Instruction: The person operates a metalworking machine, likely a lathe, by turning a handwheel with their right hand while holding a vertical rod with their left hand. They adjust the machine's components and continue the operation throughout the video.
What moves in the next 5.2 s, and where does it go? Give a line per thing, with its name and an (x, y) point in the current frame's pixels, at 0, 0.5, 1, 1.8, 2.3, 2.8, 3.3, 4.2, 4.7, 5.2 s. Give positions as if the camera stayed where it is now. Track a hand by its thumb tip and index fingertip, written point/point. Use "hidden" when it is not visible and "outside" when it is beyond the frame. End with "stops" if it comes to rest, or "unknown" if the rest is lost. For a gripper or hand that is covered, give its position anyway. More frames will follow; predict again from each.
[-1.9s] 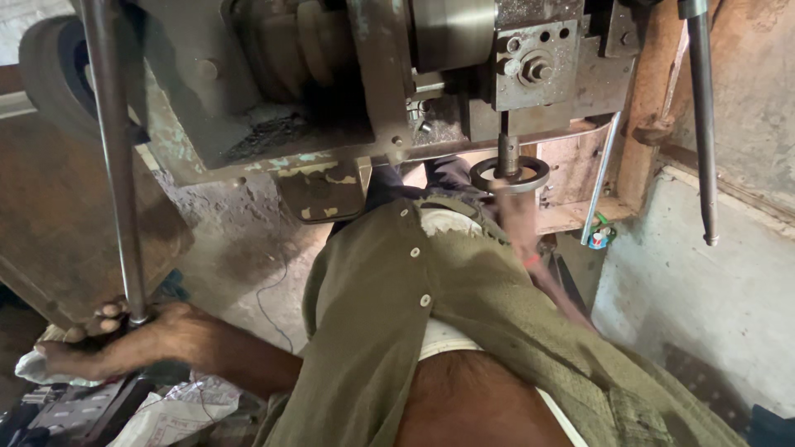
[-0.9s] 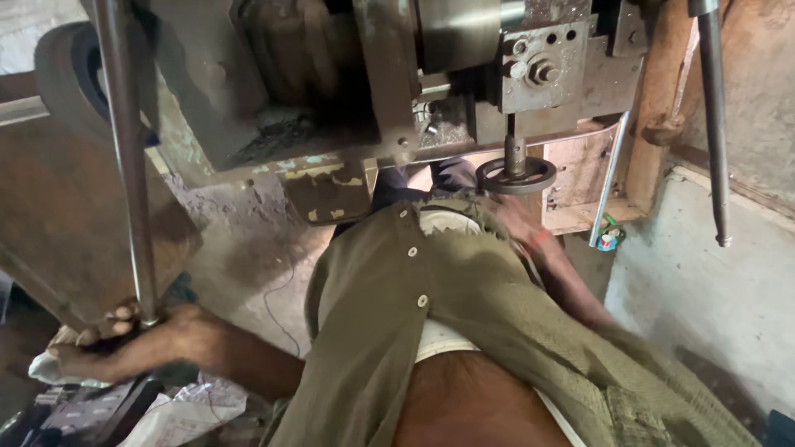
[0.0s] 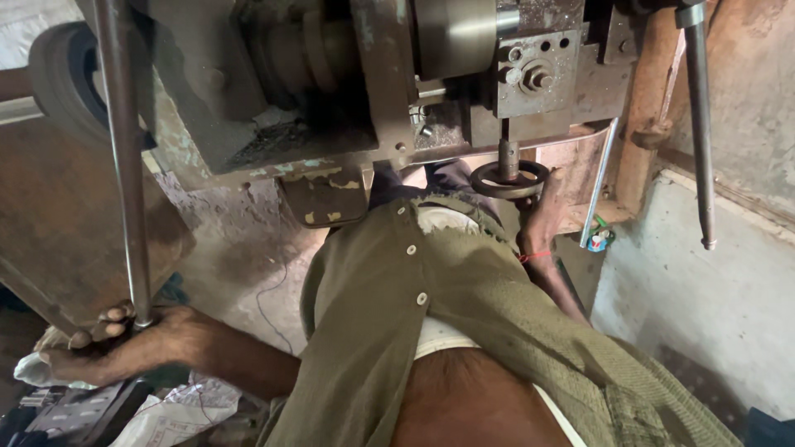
left hand: (49, 357)/(79, 339) (55, 362)/(61, 335) (44, 351)/(75, 332) (46, 357)/(62, 333) (45, 356)/(78, 339) (48, 353)/(84, 337) (54, 354)/(67, 331) (51, 354)/(76, 336) (52, 353)/(73, 329) (58, 354)/(71, 325)
right hand: (560, 175)/(533, 167) (567, 167)/(533, 168) (520, 174)/(512, 170) (507, 202)/(499, 201) (532, 181)/(516, 193) (571, 170)/(540, 166) (504, 186)/(503, 175) (487, 198)/(480, 187) (508, 190)/(498, 187) (571, 171)/(548, 168)

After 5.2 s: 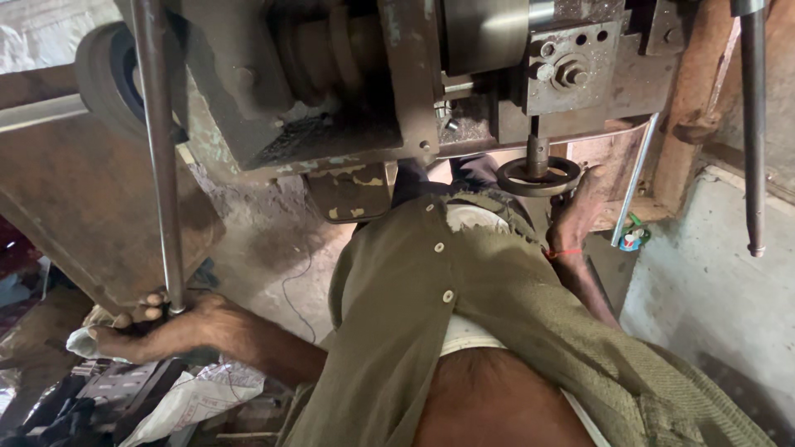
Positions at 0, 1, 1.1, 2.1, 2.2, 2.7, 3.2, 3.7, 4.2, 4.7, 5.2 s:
long steel lever rod: (163, 164) (152, 151) (156, 147) (158, 143) (160, 141) (159, 140) (157, 140) (168, 144) (175, 146) (201, 147) (170, 144)
left hand: (97, 339)/(109, 312) (90, 338)/(121, 322) (123, 330)/(126, 326) (100, 344)/(93, 318) (99, 338)/(106, 312) (97, 336)/(115, 318) (96, 338)/(119, 321) (120, 340)/(143, 322) (130, 334)/(147, 322) (217, 313)/(184, 321) (105, 348)/(125, 323)
right hand: (601, 172)/(577, 168) (517, 200)/(509, 192) (519, 184)/(516, 174) (589, 167)/(558, 161) (599, 167)/(568, 159) (607, 163)/(576, 191) (525, 174)/(522, 173) (536, 177)/(521, 162) (514, 178)/(512, 165) (511, 173)/(506, 163) (520, 195)/(508, 186)

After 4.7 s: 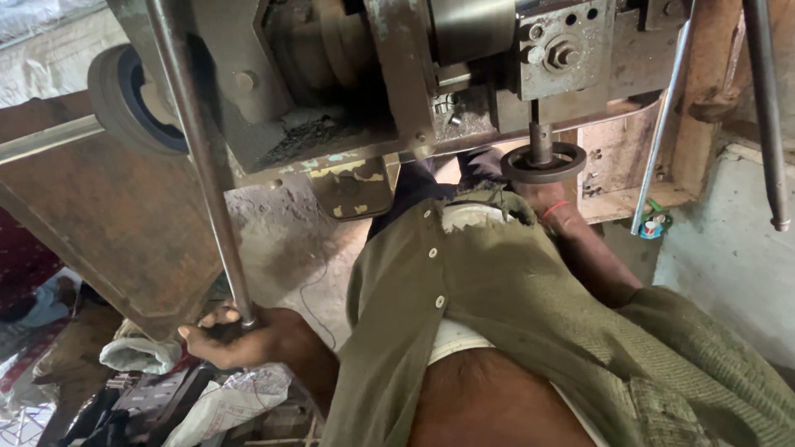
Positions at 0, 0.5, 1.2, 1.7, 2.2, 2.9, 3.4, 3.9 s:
long steel lever rod: (202, 165) (178, 164) (180, 162) (174, 165) (176, 164) (184, 170) (185, 168) (173, 164)
left hand: (224, 321)/(195, 329) (126, 357)/(144, 334) (138, 354)/(135, 330) (129, 348)/(146, 331) (129, 354)/(129, 323) (149, 358)/(168, 336) (142, 366)/(147, 338) (125, 360)/(145, 336)
right hand: (515, 169)/(509, 160) (523, 191)/(511, 183) (600, 159)/(571, 156) (611, 157)/(583, 186) (525, 180)/(522, 183) (542, 185)/(532, 171) (513, 181)/(508, 166) (522, 177)/(522, 167)

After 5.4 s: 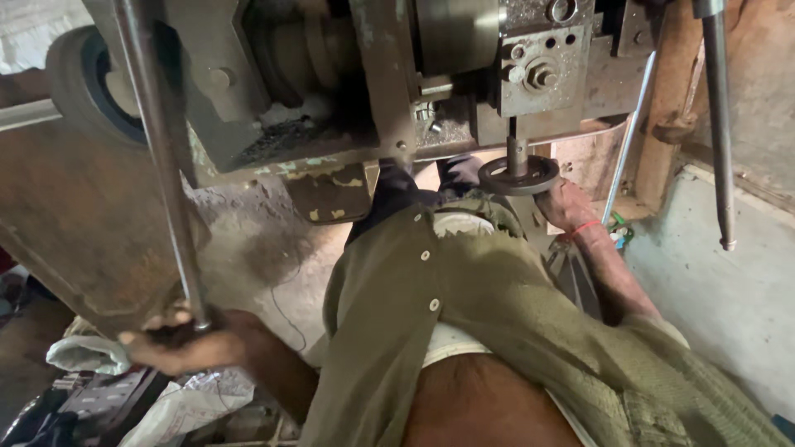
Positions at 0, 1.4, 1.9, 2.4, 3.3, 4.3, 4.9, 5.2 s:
long steel lever rod: (166, 168) (141, 153) (148, 157) stops
left hand: (141, 336)/(140, 327) (90, 350)/(108, 324) (93, 354)/(93, 323) (91, 353)/(102, 321) (91, 354)/(107, 327) (93, 361)/(102, 327) (91, 350)/(105, 325) (87, 347)/(116, 333)
right hand: (533, 191)/(535, 178) (541, 193)/(536, 199) (569, 178)/(541, 183) (586, 172)/(553, 194) (519, 185)/(511, 201) (500, 198)/(473, 203) (578, 176)/(553, 170) (601, 168)/(565, 172)

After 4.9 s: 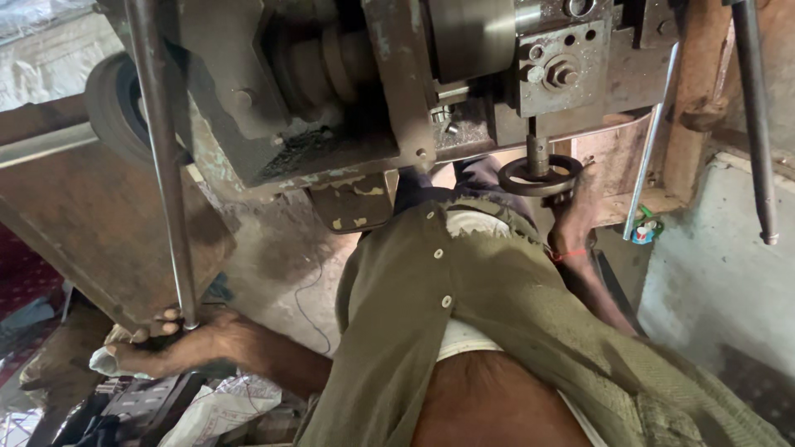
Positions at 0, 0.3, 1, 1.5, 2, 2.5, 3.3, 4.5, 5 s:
left hand: (115, 353)/(128, 329) (112, 350)/(137, 336) (122, 355)/(117, 330) (124, 350)/(148, 333) (105, 352)/(128, 334) (105, 351)/(132, 331) (117, 350)/(126, 331) (111, 355)/(119, 324) (116, 357)/(113, 329)
right hand: (589, 174)/(564, 168) (613, 165)/(576, 170) (559, 186)/(556, 193) (514, 177)/(510, 177) (514, 196)/(509, 193) (574, 172)/(584, 158) (514, 204)/(512, 194) (594, 168)/(568, 163) (596, 155)/(569, 174)

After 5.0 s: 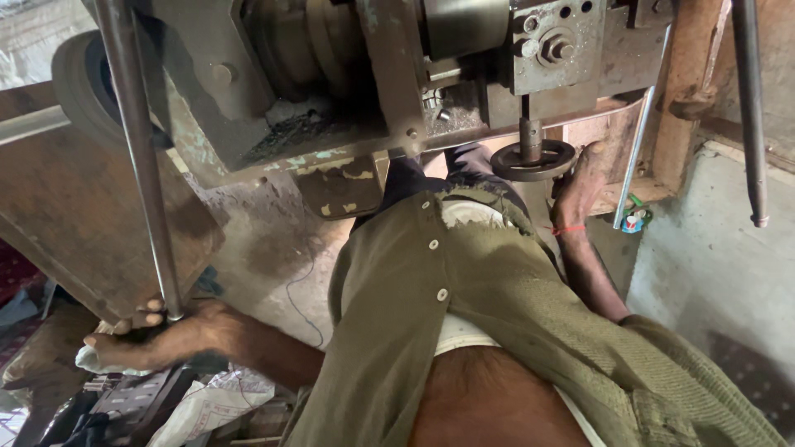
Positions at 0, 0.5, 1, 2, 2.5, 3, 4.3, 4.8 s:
left hand: (103, 352)/(99, 323) (86, 343)/(115, 327) (105, 357)/(90, 333) (90, 342)/(114, 322) (95, 346)/(109, 320) (100, 343)/(109, 319) (91, 348)/(124, 326) (96, 339)/(121, 324)
right hand: (594, 145)/(567, 164) (556, 184)/(550, 186) (508, 168)/(507, 155) (597, 155)/(558, 154) (532, 175)/(529, 168) (518, 194)/(518, 189) (602, 153)/(560, 153) (575, 161)/(544, 176)

